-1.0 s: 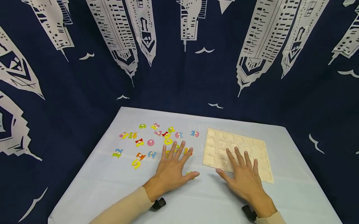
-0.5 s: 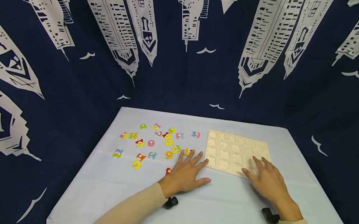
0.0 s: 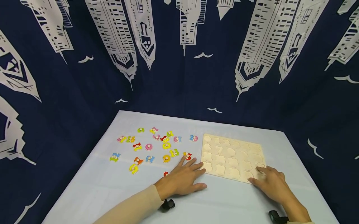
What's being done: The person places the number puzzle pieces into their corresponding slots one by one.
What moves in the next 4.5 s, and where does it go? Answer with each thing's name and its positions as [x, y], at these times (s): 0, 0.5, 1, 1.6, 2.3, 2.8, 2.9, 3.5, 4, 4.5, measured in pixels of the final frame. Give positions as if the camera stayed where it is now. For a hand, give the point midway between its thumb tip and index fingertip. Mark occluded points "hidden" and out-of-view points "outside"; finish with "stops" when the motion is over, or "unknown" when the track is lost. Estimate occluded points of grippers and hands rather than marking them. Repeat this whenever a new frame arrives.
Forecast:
wooden puzzle board: [233, 158] [223, 159] stops
pink number 0 piece: [149, 147] [149, 147] [149, 147] [150, 147] [159, 144] [184, 139] [187, 139] [196, 141] stops
left hand: [210, 178] [201, 182] [170, 154] [154, 147] [164, 143] [188, 138] [191, 137] [201, 138] [201, 141] [202, 141]
right hand: [257, 173] [248, 175] stops

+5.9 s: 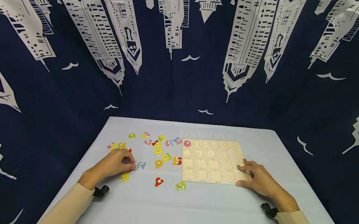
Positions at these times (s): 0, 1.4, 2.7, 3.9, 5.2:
orange number 1 piece: [130, 169] [153, 149] [197, 144] stops
left hand: [139, 166] [158, 149] [203, 143] [201, 144] [144, 166]

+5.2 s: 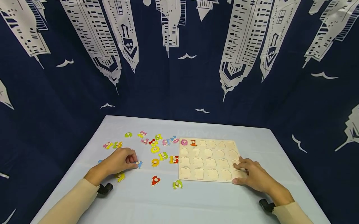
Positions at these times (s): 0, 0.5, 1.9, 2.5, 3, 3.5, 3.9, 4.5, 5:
blue number 2 piece: [139, 164] [144, 163] [202, 144] [206, 145] [204, 145] stops
left hand: [141, 165] [148, 161] [205, 141] [210, 143] [208, 142] [208, 143] [208, 143] [208, 144] [207, 148]

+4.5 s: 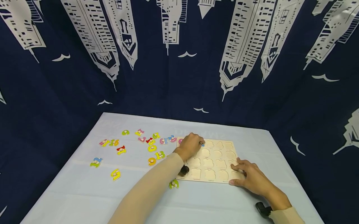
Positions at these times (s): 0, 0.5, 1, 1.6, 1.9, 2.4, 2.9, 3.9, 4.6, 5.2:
green number 3 piece: [174, 184] [174, 184] [174, 184] [176, 184] [176, 184] [187, 179] [201, 160] [211, 146] [212, 143] [212, 144]
left hand: [206, 143] [205, 148] [192, 161] [178, 185] [179, 186] [191, 177] [206, 158] [215, 144] stops

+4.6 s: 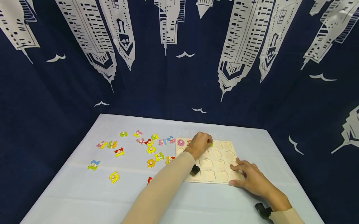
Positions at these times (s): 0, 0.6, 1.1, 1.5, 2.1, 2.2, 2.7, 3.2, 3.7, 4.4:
left hand: [216, 143] [216, 143] [216, 145] [215, 144] [215, 144] [215, 144] [202, 139] [169, 166] [156, 184] [160, 184]

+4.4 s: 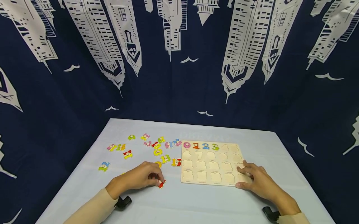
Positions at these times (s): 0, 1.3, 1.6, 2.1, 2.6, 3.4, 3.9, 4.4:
red number 4 piece: [162, 184] [180, 170] [202, 161] [225, 151] [226, 149] stops
left hand: [166, 184] [184, 170] [205, 160] [228, 149] [230, 148] [227, 146] [203, 155] [151, 172]

